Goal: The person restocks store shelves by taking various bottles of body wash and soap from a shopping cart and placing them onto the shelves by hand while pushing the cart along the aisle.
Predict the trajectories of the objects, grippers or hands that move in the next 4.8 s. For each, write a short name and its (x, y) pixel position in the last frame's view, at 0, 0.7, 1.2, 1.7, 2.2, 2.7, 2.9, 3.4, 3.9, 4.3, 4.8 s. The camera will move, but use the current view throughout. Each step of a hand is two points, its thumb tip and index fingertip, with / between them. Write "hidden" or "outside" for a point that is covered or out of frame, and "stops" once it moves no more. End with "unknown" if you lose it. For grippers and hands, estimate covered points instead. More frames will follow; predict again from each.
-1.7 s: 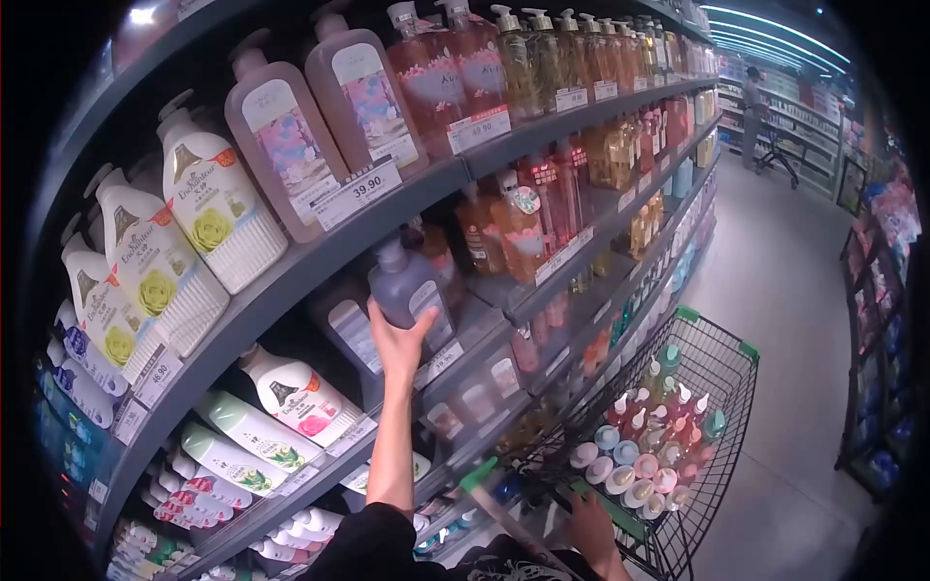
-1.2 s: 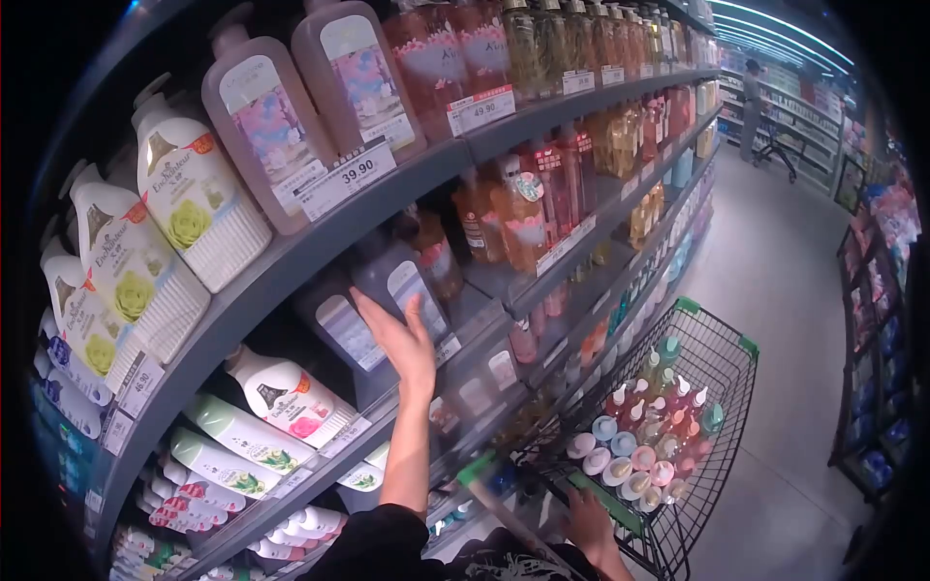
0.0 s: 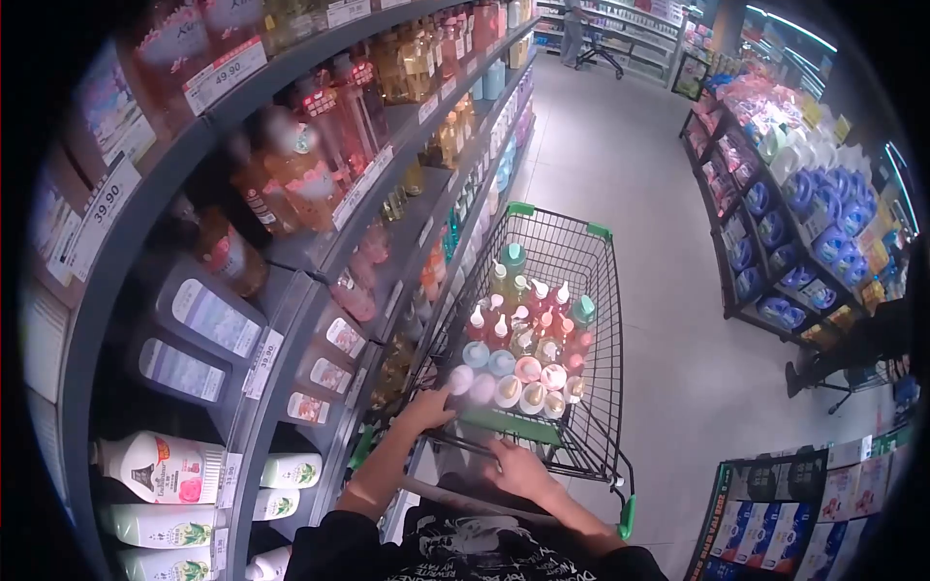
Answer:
wire shopping cart with green trim: (530, 349) (533, 338) (535, 328) (542, 309) (537, 262) (546, 213) (553, 205) (564, 187) (584, 173) (577, 181) (570, 175)
green pump bottle: (581, 312) (581, 312) (581, 312) (581, 312) (581, 312) (581, 312) (581, 312) (581, 312) (581, 312) (581, 312) (598, 206)
left hand: (451, 413)/(452, 394) (444, 410)/(454, 397) (448, 397)/(458, 386) (456, 385)/(467, 372) (477, 347)/(488, 331) (521, 306)/(526, 294) (531, 296)/(533, 284) (548, 275)/(555, 275) (552, 267)/(563, 272) (557, 249)/(559, 241) (562, 241)/(561, 234)
right hand: (487, 469)/(486, 443) (494, 460)/(490, 446) (500, 442)/(496, 432) (506, 420)/(501, 410) (522, 380)/(518, 373) (550, 325)/(543, 316) (560, 309)/(554, 302) (566, 280)/(562, 274) (591, 235)/(578, 237) (593, 203)/(599, 192) (600, 199)/(606, 192)

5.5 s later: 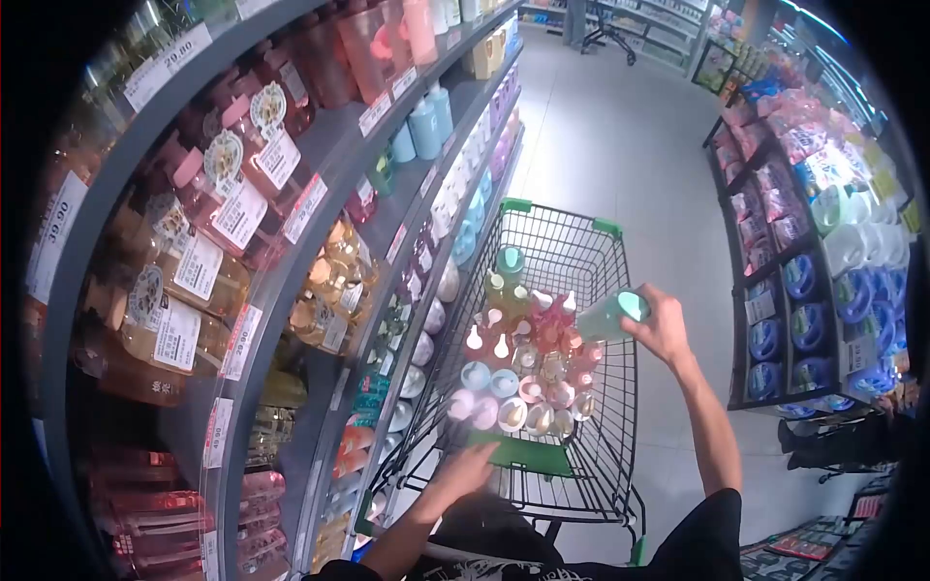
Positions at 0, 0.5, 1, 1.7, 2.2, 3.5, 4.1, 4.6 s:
wire shopping cart with green trim: (535, 356) (508, 321) (536, 281) (564, 208) (573, 185) (568, 167) stops
green pump bottle: (609, 317) (542, 339) (515, 277) (505, 236) (471, 207) (398, 163) (393, 163) (400, 157)
left hand: (492, 466)/(495, 441) (528, 382)/(513, 333) (509, 305)/(477, 273) (521, 235)/(495, 215) (509, 204)/(498, 178) (422, 151)/(393, 151) (412, 153)/(396, 168) (415, 150)/(404, 164)
right hand: (623, 320)/(635, 300) (532, 324)/(539, 307) (457, 406)/(461, 370) (483, 306)/(495, 289) (495, 267)/(500, 258) (497, 229)/(496, 228) stops

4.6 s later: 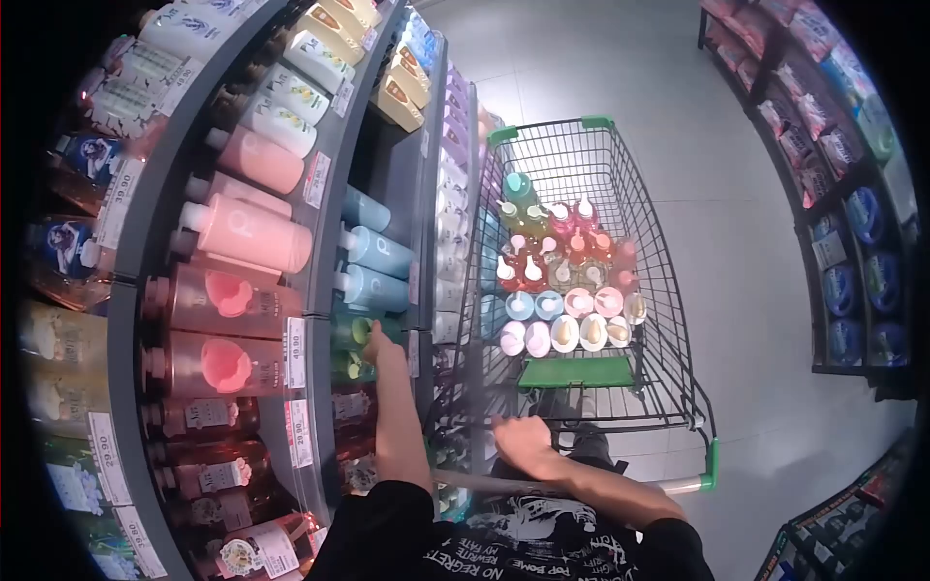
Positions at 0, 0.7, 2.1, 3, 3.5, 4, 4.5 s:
wire shopping cart with green trim: (571, 280) (544, 262) (513, 271) (564, 282) stops
green pump bottle: (519, 192) (519, 192) (466, 206) (368, 395) (357, 374) (364, 367) (361, 364)
left hand: (375, 319)/(375, 334) (520, 397)/(524, 376) (512, 342)/(482, 311) (400, 387)/(349, 381) (379, 366)/(357, 368) (374, 361)/(359, 366) (384, 367)/(359, 362)
right hand: (503, 439)/(503, 428) (535, 223)/(551, 200) (484, 199)/(467, 164) (501, 459)/(495, 423) (508, 448)/(499, 423) stops

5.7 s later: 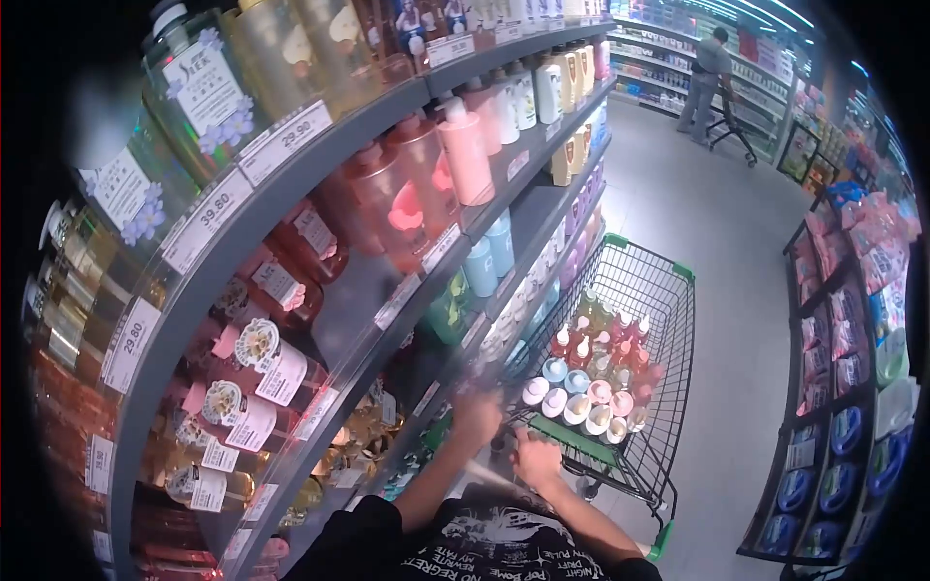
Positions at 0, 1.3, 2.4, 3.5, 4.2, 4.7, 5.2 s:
wire shopping cart with green trim: (603, 370) (589, 423) (588, 422) (571, 487) (571, 487) (612, 435) (618, 411)
pink bottle with white pump: (639, 333) (639, 333) (653, 389) (502, 486) (459, 480) (443, 425) (450, 376)
left hand: (496, 412)/(495, 402) (457, 479)/(457, 470) (453, 489)/(457, 481) (478, 540)/(487, 508) (448, 493)/(461, 477) (449, 443)/(437, 408) (468, 396)/(455, 368)
right hand: (514, 457)/(520, 434) (621, 418)/(641, 415) (662, 386)/(675, 380) (486, 509)/(496, 484) (475, 504)/(469, 487) (469, 518)/(480, 497) (488, 508)/(487, 484)

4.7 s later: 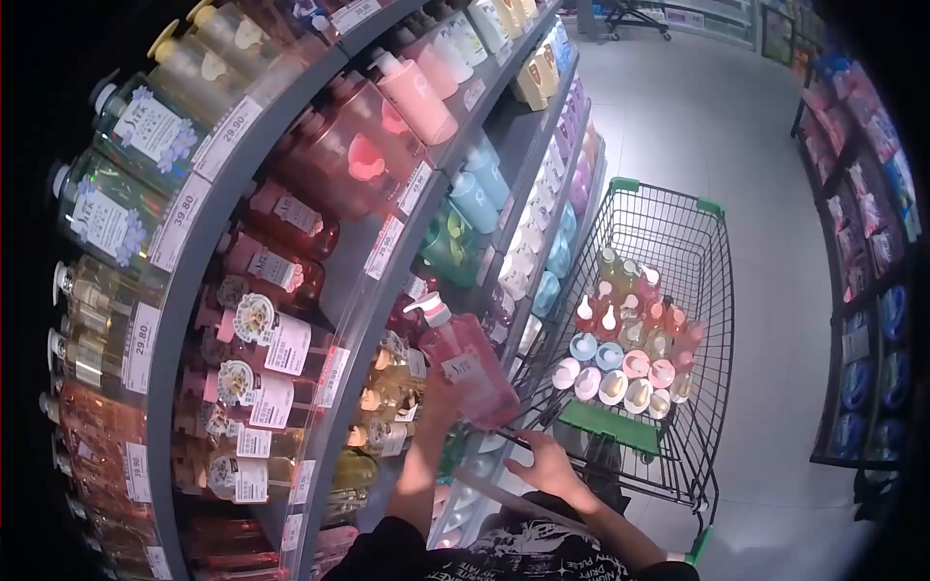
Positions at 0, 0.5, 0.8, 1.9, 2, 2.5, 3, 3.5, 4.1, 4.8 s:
wire shopping cart with green trim: (639, 334) (645, 310) (650, 300) (651, 277) (651, 277) (643, 258) (652, 272) (660, 299) (660, 299) (647, 298)
pink bottle with white pump: (468, 366) (462, 311) (438, 309) (429, 287) stops
pink bottle with white pump: (648, 283) (648, 283) (648, 283) (648, 283) (648, 283) (661, 260) (679, 244) (667, 272) (493, 345) (422, 320)
left hand: (473, 382)/(456, 349) (480, 327)/(460, 302) (461, 313)/(438, 297) (468, 302)/(454, 305) (534, 333)/(523, 317) (545, 349)/(548, 338) (542, 348)/(547, 339) (568, 345)/(561, 312) (500, 360)/(469, 317) (442, 313)/(406, 309)
right hand: (509, 459)/(519, 434) (530, 445)/(524, 419) (537, 434)/(530, 409) (546, 405)/(549, 370) (588, 343)/(593, 321) (656, 245)/(667, 236) (681, 224)/(688, 218) (680, 214)/(696, 201) (536, 314)/(541, 286) (530, 417)/(533, 406)

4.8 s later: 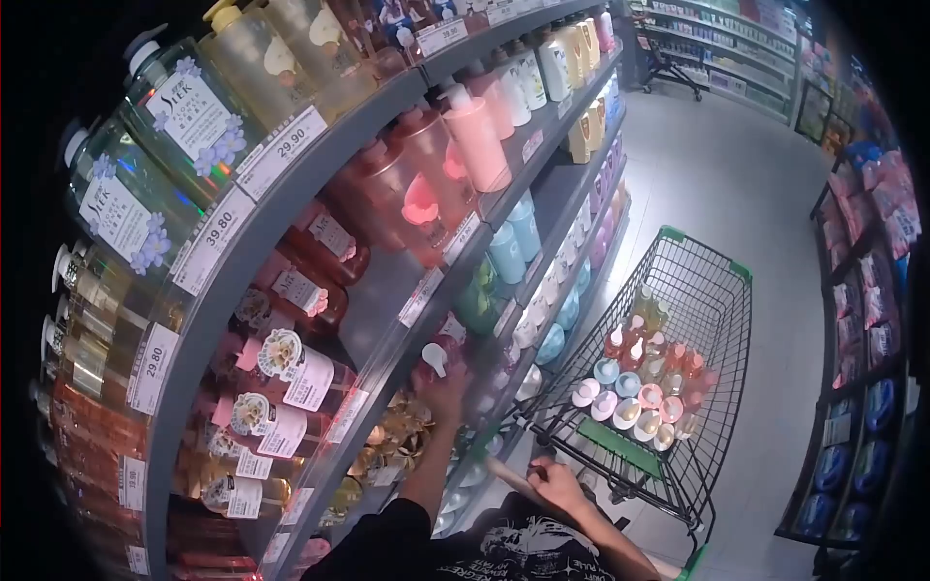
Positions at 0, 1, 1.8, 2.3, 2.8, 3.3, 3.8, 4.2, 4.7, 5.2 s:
wire shopping cart with green trim: (654, 375) (656, 377) (652, 373) (667, 370) (666, 357) (672, 343) (672, 346) (668, 372) (668, 372) (648, 370)
red-orange bottle with white pump: (632, 357) (632, 357) (632, 357) (632, 357) (632, 357) (633, 354) (634, 349) (646, 331) (536, 424) (432, 330)
left hand: (463, 365)/(427, 353) (438, 362)/(433, 358) (441, 378)/(440, 381) (471, 374)/(464, 362) (584, 426)/(586, 414) (582, 421)/(587, 414) (583, 420)/(588, 416) (590, 416)/(588, 389) (540, 455)/(556, 386) (446, 350)/(387, 302)
right hand: (531, 475)/(534, 465) (533, 476)/(533, 466) (533, 478)/(534, 469) (533, 478)/(534, 467) (616, 424)/(618, 411) (626, 352)/(644, 350) (627, 348)/(646, 341) (658, 330)/(668, 312) (548, 346)/(540, 326) (527, 435)/(530, 429)

